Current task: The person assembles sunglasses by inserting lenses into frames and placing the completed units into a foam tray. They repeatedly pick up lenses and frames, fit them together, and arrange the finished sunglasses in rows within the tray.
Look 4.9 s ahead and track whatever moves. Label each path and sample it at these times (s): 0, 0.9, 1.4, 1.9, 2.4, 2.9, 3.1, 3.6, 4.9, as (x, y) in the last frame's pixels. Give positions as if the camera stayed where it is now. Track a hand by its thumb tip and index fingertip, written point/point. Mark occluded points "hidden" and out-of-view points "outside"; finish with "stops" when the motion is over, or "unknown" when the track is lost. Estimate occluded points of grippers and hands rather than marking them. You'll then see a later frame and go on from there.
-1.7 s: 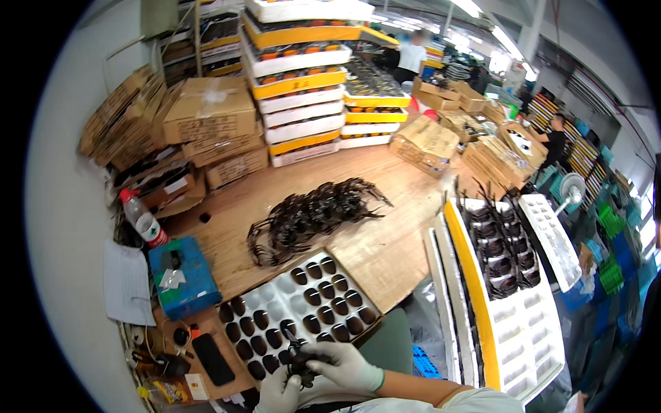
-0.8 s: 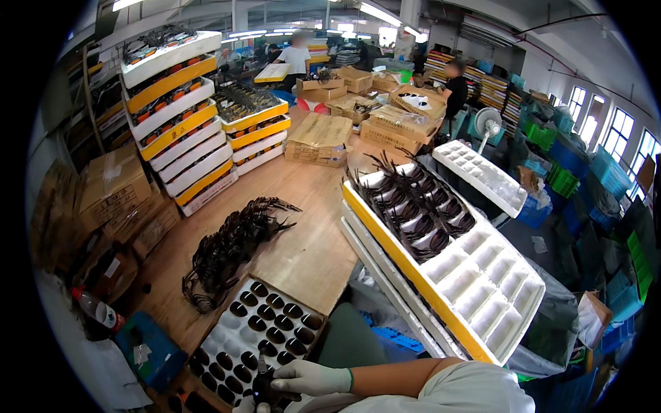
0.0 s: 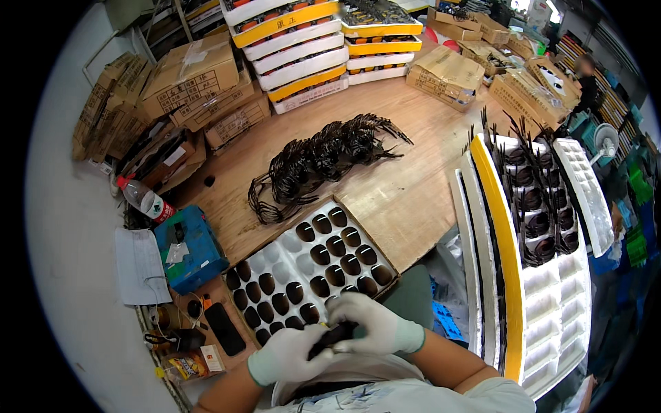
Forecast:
dark brown sunglasses: (334, 337) (377, 302) (290, 335) (281, 335) (299, 334) (316, 320) (371, 249) (402, 230) (402, 230)
dark brown sunglasses: hidden hidden hidden hidden hidden hidden hidden (268, 214) (299, 338)
brown tinted lens: (305, 231) (310, 261) (287, 330) (275, 325) (290, 327) (314, 319) hidden hidden hidden
left hand: (331, 356)/(327, 335) (302, 261)/(301, 254) (272, 331)/(292, 333) (288, 339)/(281, 330) (291, 336)/(295, 336) (313, 334)/(320, 325) (270, 237)/(268, 227) (258, 202)/(266, 204) (293, 356)/(307, 346)
right hand: (339, 350)/(331, 321) (367, 317)/(363, 288) (306, 346)/(306, 349) (298, 343)/(293, 332) (315, 344)/(312, 335) (331, 349)/(318, 329) (382, 266)/(379, 252) (264, 281)/(262, 270) (310, 332)/(306, 333)

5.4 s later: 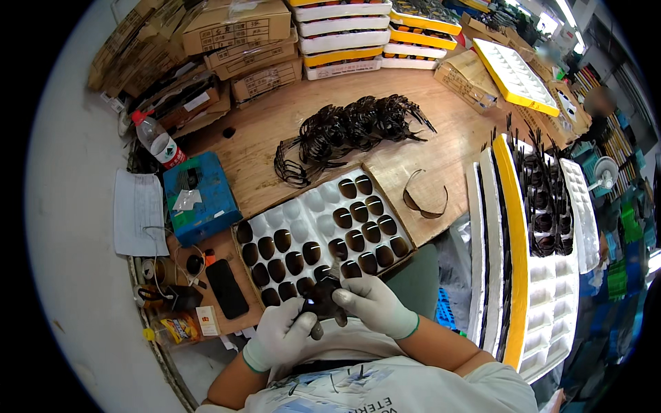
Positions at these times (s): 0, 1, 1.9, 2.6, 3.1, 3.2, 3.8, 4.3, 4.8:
dark brown sunglasses: (324, 299) (390, 258) (323, 296) (321, 300) (357, 289) (367, 258) (412, 200) (417, 206) (417, 206)
dark brown sunglasses: hidden hidden hidden hidden hidden hidden (264, 180) (282, 208) (259, 294)
brown tinted lens: (347, 188) (348, 187) (321, 291) (319, 297) (356, 283) hidden hidden hidden hidden
left hand: (308, 317)/(314, 317) (345, 195)/(329, 186) (308, 297)/(310, 287) (307, 305)/(306, 303) (353, 301)/(345, 292) (353, 268)/(345, 260) (263, 172)/(262, 174) (285, 229)/(284, 220) (271, 315)/(273, 298)
right hand: (334, 293)/(335, 311) (402, 267)/(397, 266) (333, 316)/(331, 311) (339, 314)/(330, 303) (362, 301)/(354, 276) (381, 273)/(372, 257) (414, 212)/(420, 201) (243, 246)/(248, 230) (243, 256)/(233, 243)

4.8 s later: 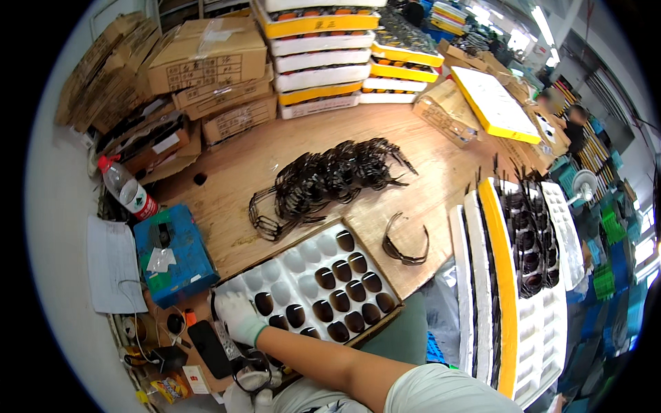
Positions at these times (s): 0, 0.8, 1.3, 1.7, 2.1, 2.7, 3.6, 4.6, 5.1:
dark brown sunglasses: (403, 254) (403, 254) (403, 254) (403, 254) (403, 254) (403, 254) (403, 254) (403, 254) (389, 243)
dark brown sunglasses: (401, 258) (401, 258) (401, 258) (401, 258) (401, 258) (401, 258) (401, 258) (401, 258) (383, 248)
dark brown sunglasses: (251, 372) (330, 359) (329, 354) (346, 336) (392, 307) (406, 307) (373, 334) (402, 279) (380, 252)
brown tinted lens: (345, 241) (345, 241) (345, 241) (345, 241) (345, 241) (358, 271) (366, 330) hidden hidden
left hand: (267, 391)/(266, 374) (331, 381)/(332, 374) (321, 372)/(322, 377) (351, 351)/(343, 340) (374, 260)/(366, 258) (358, 273)/(351, 268) (362, 337)/(358, 332) (350, 324)/(346, 303) (332, 323)/(330, 309)
right hand: (225, 317)/(213, 304) (344, 355)/(328, 351) (339, 352)/(336, 365) (357, 347)/(348, 346) (402, 315)/(397, 305) (406, 317)/(395, 295) (387, 344)/(372, 333) (402, 278)/(405, 260) (389, 252)/(388, 250)

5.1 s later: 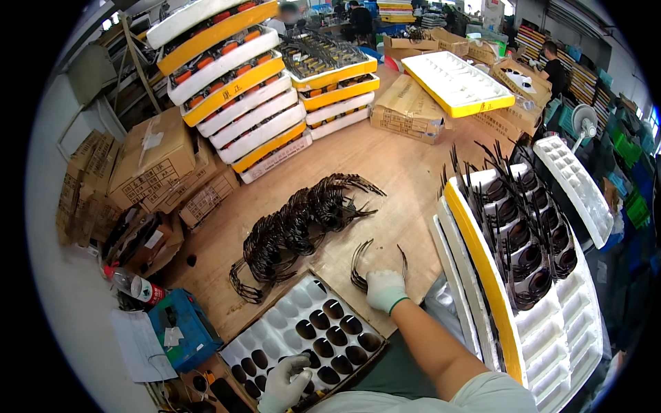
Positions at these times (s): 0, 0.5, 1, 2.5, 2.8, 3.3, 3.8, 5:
dark brown sunglasses: (372, 277) (371, 277) (399, 201) hidden hidden hidden hidden hidden
dark brown sunglasses: (367, 283) (363, 282) (400, 206) hidden hidden hidden hidden hidden
dark brown sunglasses: (365, 287) (360, 286) (402, 212) hidden hidden hidden hidden hidden
dark brown sunglasses: hidden hidden hidden hidden hidden (213, 313) (248, 404) (326, 397)
pile of dark sunglass frames: (299, 224) (299, 224) (299, 224) (296, 234) (286, 244) (265, 258) stops
left hand: (308, 372)/(307, 358) (316, 385)/(316, 371) (313, 381)/(315, 370) (249, 290)/(240, 289) (250, 291)/(243, 280) (218, 313)/(218, 312) (254, 408)/(251, 399) outside/(331, 401)
right hand: (373, 286)/(374, 283) (364, 289)/(365, 282) (426, 222)/(423, 208) (330, 192)/(353, 182) (313, 202)/(323, 196) (281, 272)/(283, 263) (262, 366)/(260, 355) (337, 388)/(334, 395)

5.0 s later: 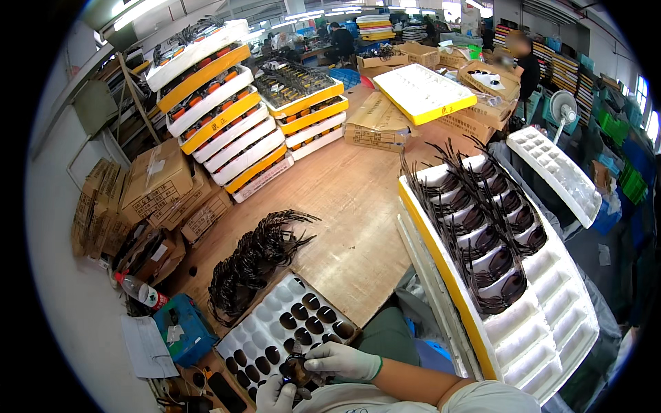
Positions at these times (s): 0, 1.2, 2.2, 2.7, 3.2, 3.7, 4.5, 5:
dark brown sunglasses: (296, 372) (278, 359) (292, 351) (260, 363) (258, 367) (244, 358) (348, 296) (359, 287)
left hand: (294, 387)/(301, 375) (283, 371)/(279, 358) (274, 347)/(279, 343) (251, 367)/(256, 349) (255, 365)/(262, 363) (249, 369)/(252, 363) (225, 314)/(223, 312) (234, 314)/(238, 317)
right hand: (306, 362)/(306, 372) (291, 367)/(296, 365) (306, 357)/(298, 337) (277, 370)/(273, 366) (284, 382)/(277, 368) (266, 372)/(267, 362) (353, 305)/(346, 299) (270, 364)/(266, 359)

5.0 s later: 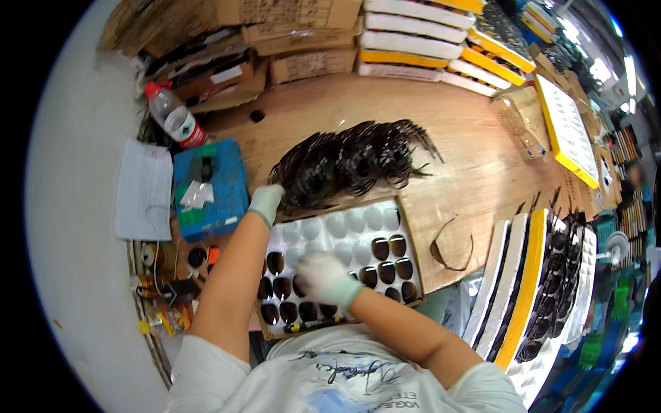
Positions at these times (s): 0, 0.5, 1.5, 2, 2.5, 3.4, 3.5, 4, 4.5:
dark brown sunglasses: (277, 183) (292, 214) (375, 314) (373, 319) (394, 318) (392, 299) (385, 301) (376, 310) (372, 328)
left hand: (279, 191)/(280, 195) (301, 227)/(299, 223) (369, 340)/(371, 328) (374, 340)/(373, 337) (386, 334)/(383, 314) (387, 295)/(388, 282) (376, 299)/(379, 282) (372, 308)/(377, 299) (374, 338)/(376, 329)
right hand: (306, 282)/(302, 273) (283, 278)/(278, 269) (387, 313)/(373, 315) (382, 320)/(376, 325) (400, 326)/(418, 290) (397, 316)/(398, 289) (389, 320)/(385, 297) (384, 328)/(374, 311) (387, 337)/(377, 334)

